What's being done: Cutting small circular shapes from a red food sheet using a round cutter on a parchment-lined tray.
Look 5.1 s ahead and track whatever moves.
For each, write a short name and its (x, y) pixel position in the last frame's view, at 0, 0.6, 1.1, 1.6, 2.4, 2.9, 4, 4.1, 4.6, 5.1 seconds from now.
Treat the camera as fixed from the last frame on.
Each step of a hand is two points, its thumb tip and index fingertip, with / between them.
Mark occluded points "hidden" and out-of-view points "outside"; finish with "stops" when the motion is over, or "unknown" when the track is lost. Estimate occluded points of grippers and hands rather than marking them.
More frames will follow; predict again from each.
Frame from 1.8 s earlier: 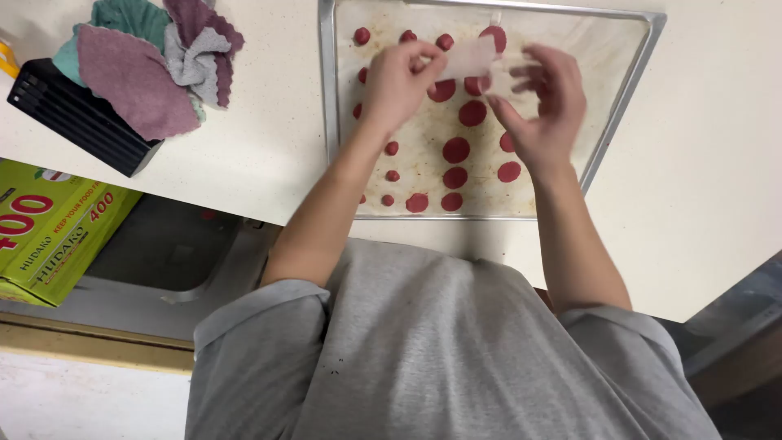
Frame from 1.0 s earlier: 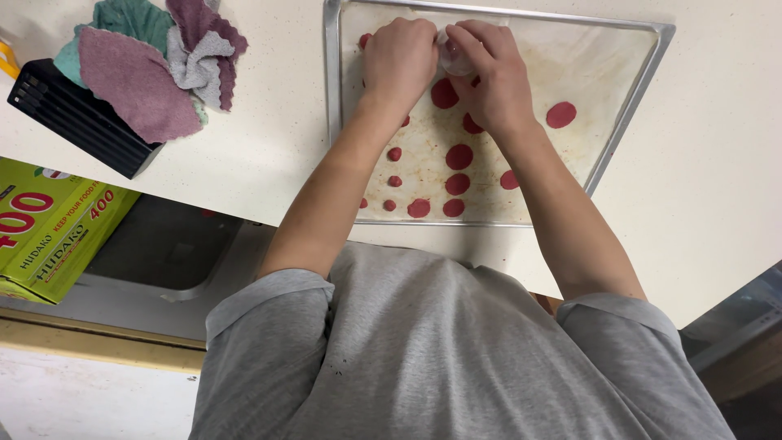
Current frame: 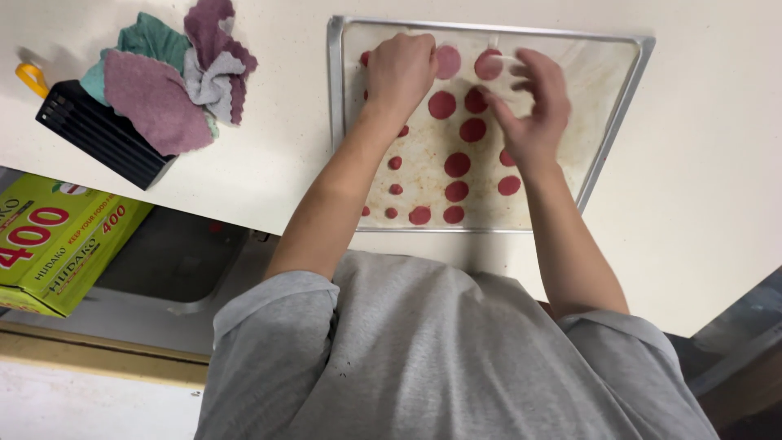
small parchment paper square: (450, 61) (468, 152) (398, 221) (394, 157) (342, 134) (355, 139) (395, 150) (403, 152) stops
clear plastic cup (round cutter): (507, 77) (538, 225) (532, 244) (443, 211) (409, 196) (409, 191) (436, 199) (444, 194) (409, 159) (408, 155)
left hand: (431, 54)/(423, 61) (457, 162)/(455, 160) (381, 229)/(379, 225) (383, 157)/(380, 156) (321, 142)/(323, 140) (335, 148)/(338, 148) (376, 151)/(378, 152) (389, 152)/(390, 152) (388, 132)/(385, 131) (385, 133)/(385, 138)
right hand: (487, 94)/(518, 52) (519, 230)/(561, 207) (516, 249)/(548, 224) (433, 221)/(447, 191) (397, 211)/(398, 180) (404, 203)/(412, 170) (435, 207)/(436, 179) (440, 202)/(451, 172) (404, 170)/(403, 139) (404, 168)/(403, 139)

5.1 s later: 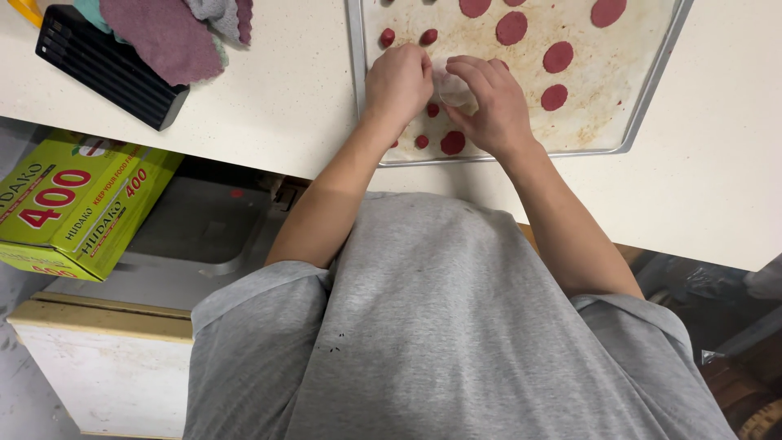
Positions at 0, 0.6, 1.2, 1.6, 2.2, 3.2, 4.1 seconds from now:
small parchment paper square: (445, 83) (442, 78) (442, 77) (450, 75) (440, 111) (416, 89) (430, 119)
clear plastic cup (round cutter): (455, 89) (451, 81) (448, 80) (504, 123) (505, 137) (442, 142) (440, 124)
left hand: (424, 68)/(423, 74) (424, 66)/(421, 73) (427, 64)/(422, 68) (436, 78)/(431, 81) (419, 115)/(419, 114) (393, 99)/(396, 99) (417, 104)/(418, 103)
right hand: (449, 106)/(449, 68) (448, 99)/(445, 64) (447, 98)/(443, 68) (487, 133)/(512, 94) (487, 147)/(508, 114) (438, 160)/(438, 130) (437, 140)/(433, 108)

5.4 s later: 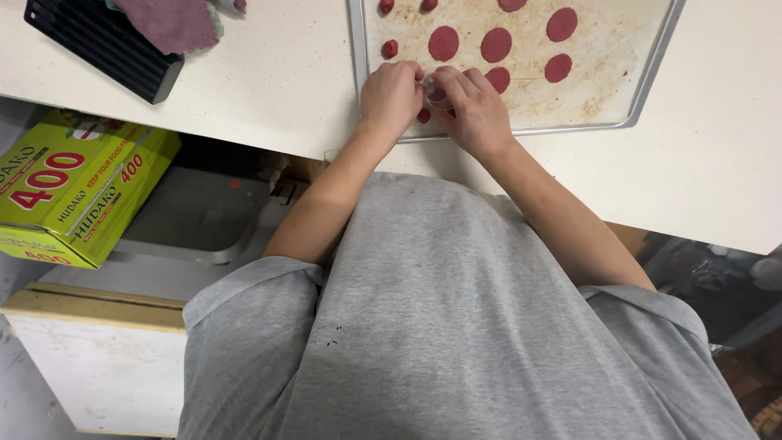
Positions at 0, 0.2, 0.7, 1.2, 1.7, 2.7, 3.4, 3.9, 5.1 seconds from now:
small parchment paper square: (433, 88) (443, 86) (404, 96) (359, 109) (372, 110) (547, 109) (552, 116) (556, 116) (549, 112)
clear plastic cup (round cutter): (439, 93) (461, 99) (507, 144) (446, 144) (500, 140) (603, 134) (595, 132) (572, 125) (561, 115)
red dough piece: (424, 116) (424, 116) (424, 116) (424, 116) (433, 135) (567, 116) stops
left hand: (417, 85)/(418, 79) (424, 82)/(417, 83) (437, 120)/(436, 120) (344, 128)/(340, 127) (359, 129)/(355, 127) (530, 107)/(526, 106) (534, 114)/(530, 113) (544, 107)/(541, 107) (536, 116)/(533, 105)
right hand: (438, 109)/(434, 78) (456, 114)/(466, 74) (496, 154)/(519, 125) (435, 148)/(438, 134) (441, 141)/(442, 136) (610, 128)/(640, 107) (585, 149)/(615, 107) (560, 137)/(579, 106) (554, 127)/(566, 98)

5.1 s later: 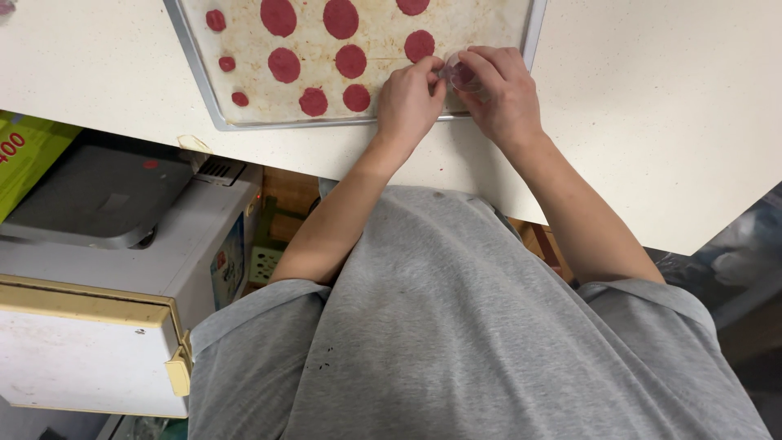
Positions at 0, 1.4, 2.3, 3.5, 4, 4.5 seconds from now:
small parchment paper square: (457, 73) (475, 75) (447, 73) (451, 83) (349, 108) (248, 120)
clear plastic cup (round cutter): (464, 75) (518, 110) (471, 129) (493, 137) (490, 131) (364, 165)
left hand: (443, 80)/(440, 66) (455, 79)/(454, 76) (431, 70)/(425, 69) (433, 87)/(428, 83) (326, 123)/(327, 118) (232, 135)/(238, 133)
right hand: (463, 91)/(463, 53) (508, 119)/(537, 81) (457, 147)/(462, 75) (485, 147)/(504, 66) (480, 149)/(491, 89) (361, 181)/(355, 125)

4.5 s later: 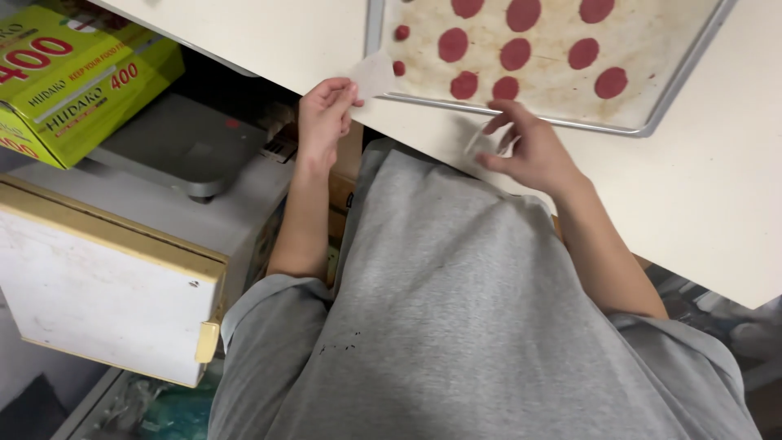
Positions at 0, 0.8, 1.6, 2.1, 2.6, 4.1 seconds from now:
small parchment paper square: (373, 76) (382, 52) (398, 56) (405, 64) (405, 58) (408, 47)
clear plastic cup (round cutter): (487, 144) (420, 108) (441, 104) (410, 57) (409, 51) (494, 93)
left hand: (354, 85)/(356, 86) (359, 55)/(364, 55) (375, 56)/(378, 55) (394, 51)/(395, 54) (394, 49)/(393, 49) (395, 58)/(385, 31)
right hand: (481, 158)/(490, 104) (411, 134)/(411, 49) (429, 127)/(437, 57) (410, 73)/(403, 30) (410, 70)/(403, 32) (479, 100)/(506, 66)

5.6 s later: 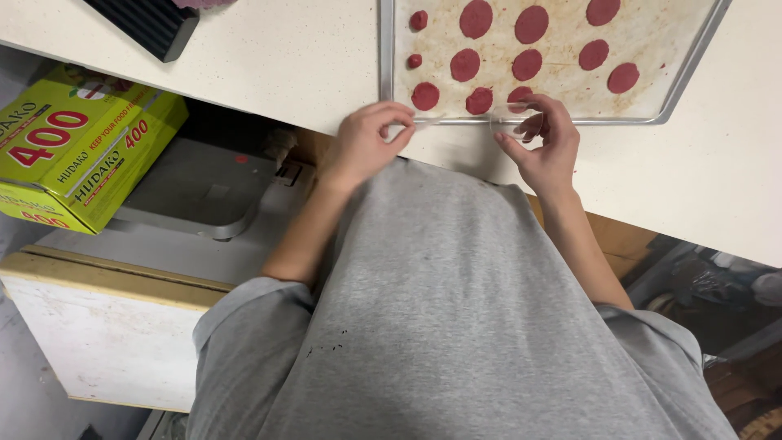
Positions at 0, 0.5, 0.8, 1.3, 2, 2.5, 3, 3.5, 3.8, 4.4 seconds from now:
small parchment paper square: (425, 121) (421, 116) (420, 118) (450, 9) outside (450, 2) outside (454, 5) (451, 12) outside
clear plastic cup (round cutter): (511, 123) (507, 119) (506, 119) (515, 83) outside outside outside (493, 13) (540, 80) (533, 19)
left hand: (412, 129)/(410, 125) (406, 114)/(401, 111) (407, 116)/(400, 118) (428, 2)/(425, 4) outside outside outside outside (445, 29)/(445, 24) outside
right hand: (498, 136)/(522, 98) (493, 134)/(516, 98) (492, 133)/(516, 95) (495, 96)/(521, 53) (455, 25)/outside (453, 24)/outside (453, 22)/outside (478, 31)/outside (520, 90)/(558, 49) (508, 36)/outside

